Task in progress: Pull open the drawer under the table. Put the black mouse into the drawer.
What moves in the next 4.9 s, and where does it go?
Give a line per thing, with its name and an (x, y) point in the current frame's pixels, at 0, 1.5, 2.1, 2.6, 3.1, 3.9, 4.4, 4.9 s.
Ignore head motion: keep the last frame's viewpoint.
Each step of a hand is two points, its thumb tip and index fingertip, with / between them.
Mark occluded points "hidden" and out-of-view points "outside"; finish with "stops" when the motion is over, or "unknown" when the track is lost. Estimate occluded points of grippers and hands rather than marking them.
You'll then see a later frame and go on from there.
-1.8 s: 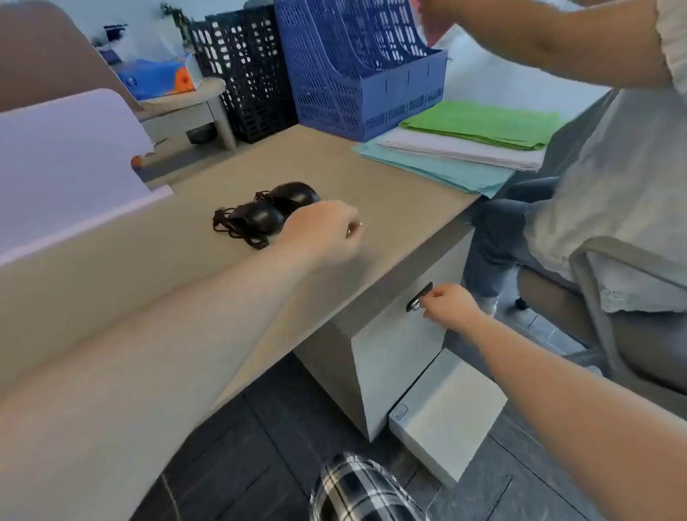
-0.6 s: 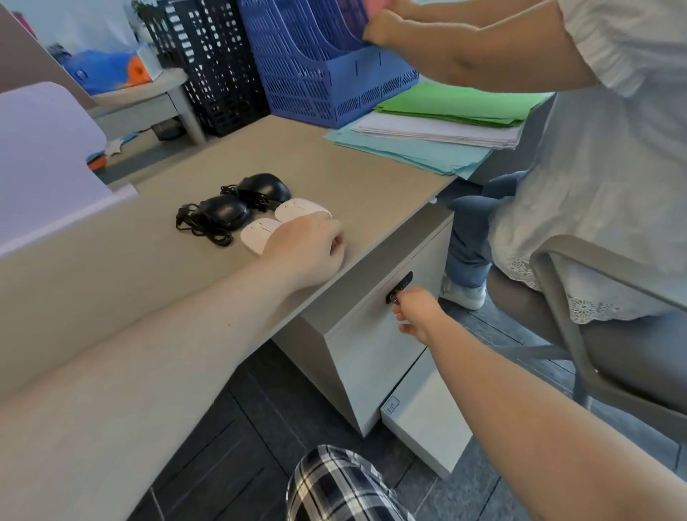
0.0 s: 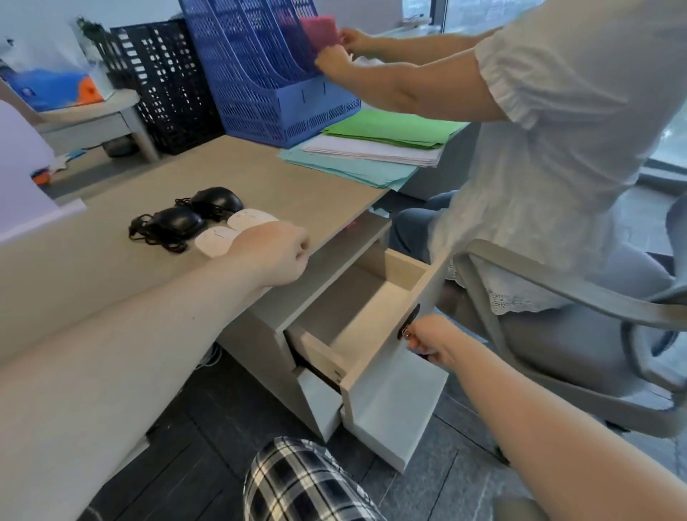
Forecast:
wooden drawer: (370, 322) (389, 343) stops
black wired mouse: (175, 223) (175, 223) (175, 223) (180, 217) (176, 224) (180, 212) (184, 175) (321, 218)
black wired mouse: (216, 203) (216, 203) (216, 203) (204, 201) (220, 193) (238, 166) (262, 144) (379, 181)
left hand: (303, 249)/(300, 253) (255, 240)/(254, 240) (174, 229)/(154, 225) (212, 224)/(181, 210) (209, 224)/(171, 202) (196, 223)/(181, 208) (201, 187)/(184, 163) (347, 244)/(328, 206)
right hand: (414, 336)/(409, 341) (458, 319)/(458, 325) (250, 196)/(259, 197) (201, 219)/(201, 180) (216, 210)/(219, 183) (232, 179)/(237, 153) (257, 158)/(262, 132) (373, 193)/(377, 166)

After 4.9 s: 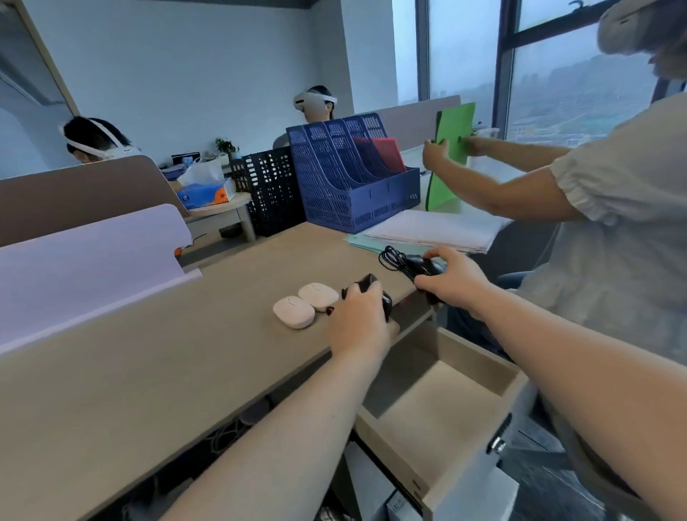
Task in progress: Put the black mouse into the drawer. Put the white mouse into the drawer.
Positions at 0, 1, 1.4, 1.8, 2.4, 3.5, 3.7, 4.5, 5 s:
black wired mouse: (371, 295) (385, 368) (390, 374) (401, 387) (406, 394) (390, 385) stops
black wired mouse: (422, 267) (421, 362) (415, 370) (411, 369) (415, 368) (409, 369) stops
white wireless mouse: (293, 312) (293, 312) (293, 312) (293, 312) (293, 312) (296, 308) (296, 306) (411, 385) (438, 418)
white wireless mouse: (319, 297) (319, 297) (319, 297) (319, 297) (319, 297) (311, 292) (319, 290) (438, 361) (453, 396)
left hand: (392, 318)/(379, 286) (402, 392)/(396, 375) (414, 399)/(401, 379) (413, 397)/(396, 390) (400, 382)/(395, 379) (322, 315)/(291, 300) (321, 312)/(288, 301) (439, 398)/(384, 351) (447, 438)/(418, 398)
right hand: (417, 277)/(422, 255) (417, 371)/(421, 355) (414, 387)/(418, 363) (409, 380)/(415, 365) (415, 362)/(421, 359) (304, 302)/(311, 281) (317, 300)/(322, 275) (438, 383)/(439, 350) (467, 417)/(459, 392)

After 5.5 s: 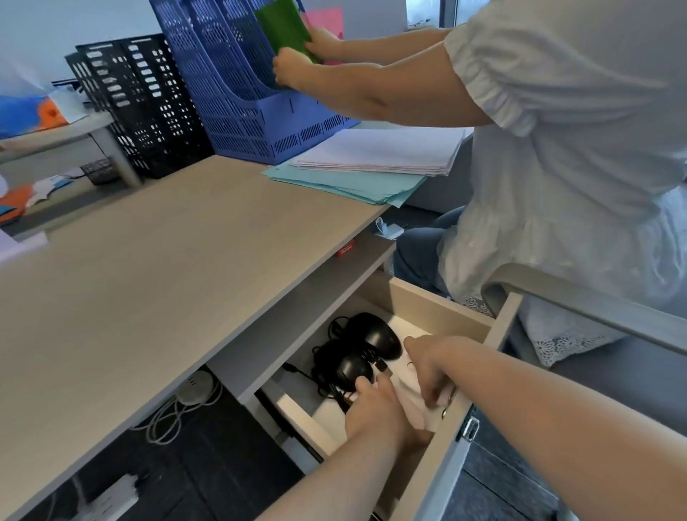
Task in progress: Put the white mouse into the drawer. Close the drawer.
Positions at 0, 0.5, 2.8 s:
wooden drawer: (397, 392) (397, 392) (365, 370)
white wireless mouse: (405, 405) (402, 399) (338, 374)
white wireless mouse: (414, 372) (412, 370) (366, 352)
left hand: (430, 430)/(383, 382) (429, 420)/(378, 369) (254, 293)/(229, 299)
right hand: (433, 406)/(414, 359) (427, 405)/(411, 359) (403, 362)/(405, 358)

